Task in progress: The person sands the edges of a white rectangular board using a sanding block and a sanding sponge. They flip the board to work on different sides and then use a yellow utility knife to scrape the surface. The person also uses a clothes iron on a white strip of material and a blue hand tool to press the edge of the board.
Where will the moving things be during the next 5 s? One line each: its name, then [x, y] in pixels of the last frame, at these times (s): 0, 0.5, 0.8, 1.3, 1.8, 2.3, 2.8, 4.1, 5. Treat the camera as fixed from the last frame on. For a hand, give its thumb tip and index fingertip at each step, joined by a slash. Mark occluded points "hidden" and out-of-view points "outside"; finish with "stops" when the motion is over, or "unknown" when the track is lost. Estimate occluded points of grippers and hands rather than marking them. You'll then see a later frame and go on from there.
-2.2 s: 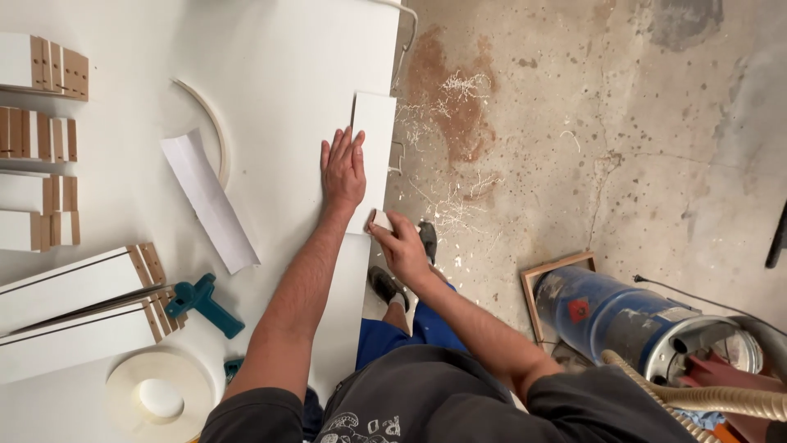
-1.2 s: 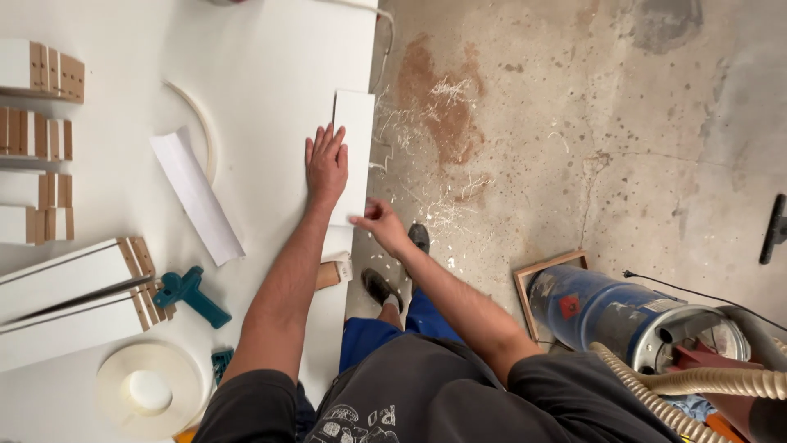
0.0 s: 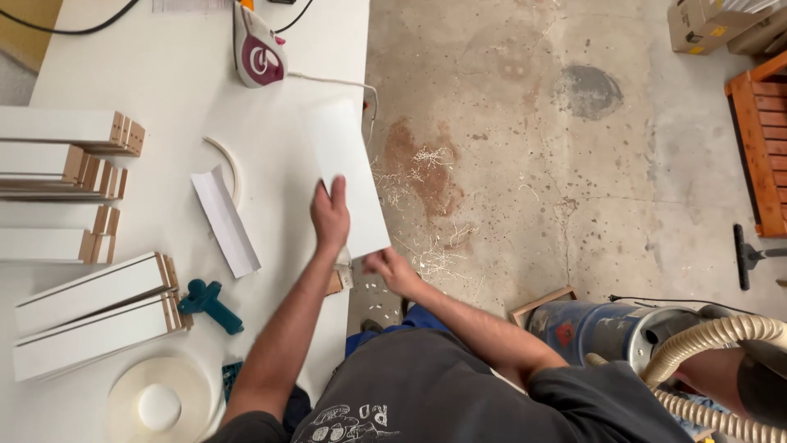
white grooved board with banded edge: [348, 178] [353, 180] [364, 213] [363, 198] [348, 184] stops
sanding block wrapped in sandpaper: [337, 279] [337, 279] [337, 279] [337, 279] [337, 279] [331, 288] [328, 291] [360, 230] [361, 160]
left hand: [339, 177]/[338, 184] [343, 178]/[351, 182] [354, 198]/[359, 199] [355, 197]/[334, 183] [346, 186]/[333, 174] [340, 186]/[336, 170] stops
right hand: [365, 260]/[367, 252] [384, 246]/[391, 210] [390, 223]/[385, 194] [371, 202]/[372, 201] [352, 187]/[354, 191] [330, 308]/[314, 273] [326, 303]/[322, 294] [353, 235]/[356, 220] [353, 168]/[356, 161]

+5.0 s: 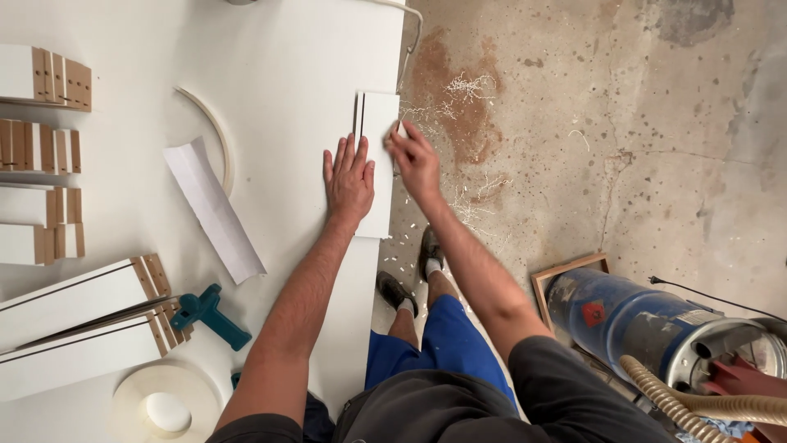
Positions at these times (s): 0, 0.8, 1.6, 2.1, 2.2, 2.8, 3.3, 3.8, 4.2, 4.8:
white grooved board with banded edge: [376, 162] [378, 162] [379, 167] [378, 165] [379, 167] [374, 168] [372, 190] stops
sanding block wrapped in sandpaper: [397, 133] [402, 97] [395, 185] [372, 280] [364, 291] [357, 285] stops
yellow scraper: outside outside outside outside outside outside outside outside outside [237, 430]
left hand: [374, 162]/[366, 138] [376, 163]/[370, 140] [374, 163]/[367, 141] [373, 162]/[367, 141] [374, 162]/[368, 142] [370, 195]/[366, 143] [370, 297]/[367, 288] [330, 436]/[331, 420] outside outside
right hand: [387, 146]/[391, 136] [391, 109]/[398, 100] [387, 204]/[387, 198] [370, 294]/[368, 291] [346, 304]/[343, 300] [313, 378]/[319, 374] [390, 173]/[418, 162] [388, 169]/[401, 165] [275, 417]/[266, 420] [267, 428]/[259, 407]

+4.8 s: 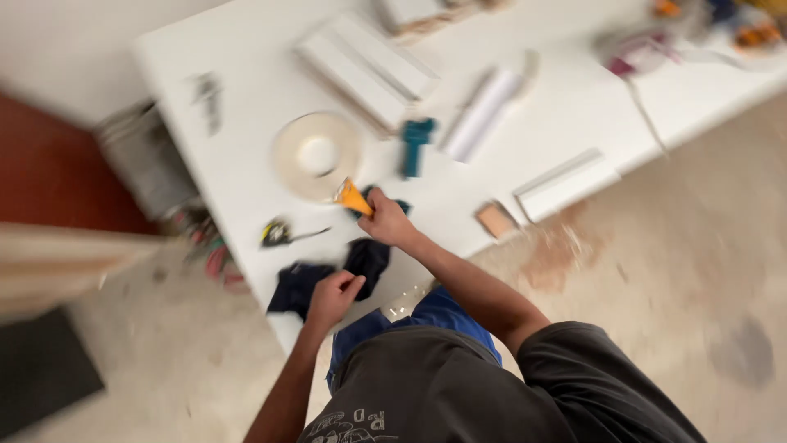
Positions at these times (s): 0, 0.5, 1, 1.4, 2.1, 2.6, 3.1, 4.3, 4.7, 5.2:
sanding block wrapped in sandpaper: [497, 220] [497, 220] [497, 220] [497, 220] [497, 220] [497, 220] [497, 220] [538, 236] [536, 225] [543, 219]
yellow scraper: [354, 199] [521, 255] [521, 234] [519, 224] [559, 200] [613, 177] [492, 227] [459, 224] stops
left hand: [361, 278]/[357, 283] [532, 180]/[541, 165] [567, 182]/[578, 163] [565, 180]/[576, 162] [561, 173]/[572, 163] stops
right hand: [361, 221]/[371, 206] [517, 260]/[511, 260] [520, 233]/[516, 238] [518, 224]/[511, 228] [560, 199]/[554, 199] [619, 170]/[611, 170] [490, 236]/[498, 225] [541, 236]/[551, 230] [525, 225]/[540, 223] [531, 221]/[546, 217]

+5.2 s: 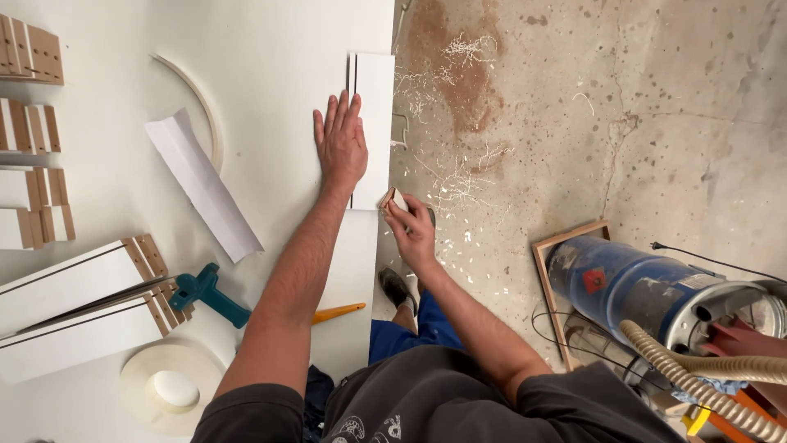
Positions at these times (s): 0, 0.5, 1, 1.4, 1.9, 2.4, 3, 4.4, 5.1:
white grooved board with banded edge: [373, 132] [374, 134] [376, 136] [373, 134] [375, 133] [373, 133] [373, 137] [376, 137] [421, 148]
sanding block wrapped in sandpaper: [393, 202] [398, 133] [404, 58] [395, 70] [393, 205] [393, 133] [388, 148] [359, 262] [345, 263]
left hand: [360, 120]/[357, 97] [363, 122]/[360, 98] [366, 128]/[364, 101] [365, 122]/[362, 99] [363, 122]/[360, 99] [361, 120]/[360, 98] [358, 127]/[360, 104] [359, 128]/[362, 102] [424, 139]/[404, 144]
right hand: [386, 218]/[391, 202] [388, 147]/[391, 132] [397, 72]/[401, 56] [388, 86]/[384, 76] [388, 220]/[389, 208] [387, 149]/[387, 137] [387, 155]/[395, 130] [348, 278]/[339, 272] [426, 194]/[417, 187]

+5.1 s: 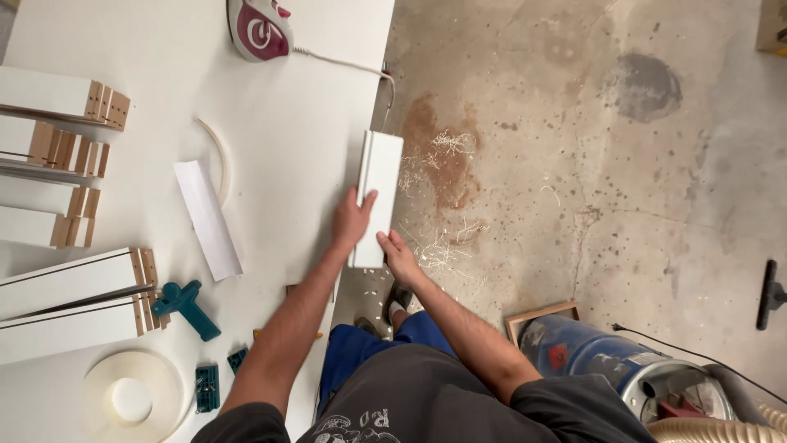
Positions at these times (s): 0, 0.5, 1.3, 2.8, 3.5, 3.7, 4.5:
white grooved board with banded edge: [378, 199] [401, 255] [351, 194] [146, 76] [12, 69] [9, 68] [40, 75]
white grooved board with raw brown edge: [68, 331] [68, 331] [68, 331] [68, 331] [68, 331] [68, 331] [50, 325]
left hand: [380, 193]/[367, 196] [398, 258]/[380, 262] [339, 188]/[340, 205] [235, 165]/[230, 167] [268, 222]/[268, 222] [264, 229]/[265, 230] [113, 284]/[110, 330]
right hand: [377, 234]/[372, 230] [553, 150]/[522, 137] [386, 259]/[385, 250] [217, 124]/[187, 79] [70, 103]/[41, 66] [76, 103]/[47, 68] [306, 175]/[313, 175]

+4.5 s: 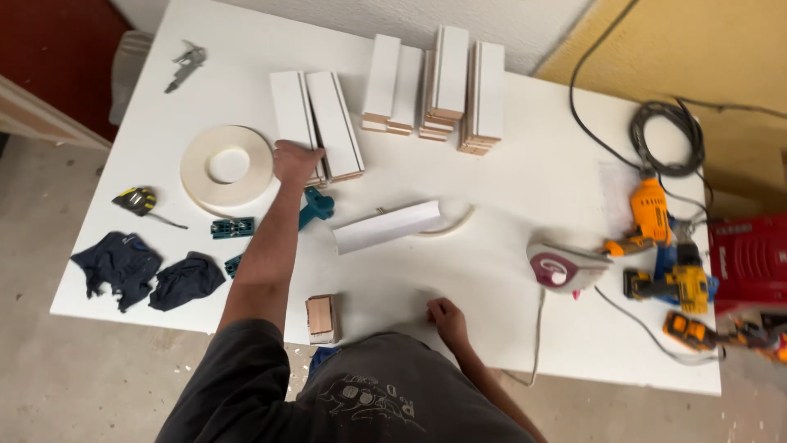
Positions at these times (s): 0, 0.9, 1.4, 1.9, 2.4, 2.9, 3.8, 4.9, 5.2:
white grooved board with raw brown edge: [293, 117] [435, 269] [434, 277] [436, 277] [436, 277] [436, 277] [438, 282] [429, 276] [436, 277]
folded white paper sheet: [387, 228] [387, 228] [387, 228] [396, 223] [379, 199] [372, 213] [372, 213] [371, 205] [432, 251]
white edge banding strip: [443, 230] [443, 230] [443, 230] [442, 234] [433, 233] [442, 267] [442, 278] [432, 272] [440, 273]
left hand: [325, 151]/[285, 148] [414, 278]/[406, 268] [393, 283]/[379, 273] [377, 256]/[373, 243] [363, 226]/[361, 228] [402, 265]/[397, 263] [384, 279]/[379, 276] [362, 236]/[368, 233] [399, 255]/[407, 245]
right hand: [426, 302]/[426, 306] [415, 276]/[419, 265] [463, 275]/[468, 262] [451, 238]/[451, 238] [445, 232]/[446, 234] [477, 271]/[479, 269] [491, 268]/[488, 264] [483, 265]/[480, 261] [483, 266]/[480, 262]

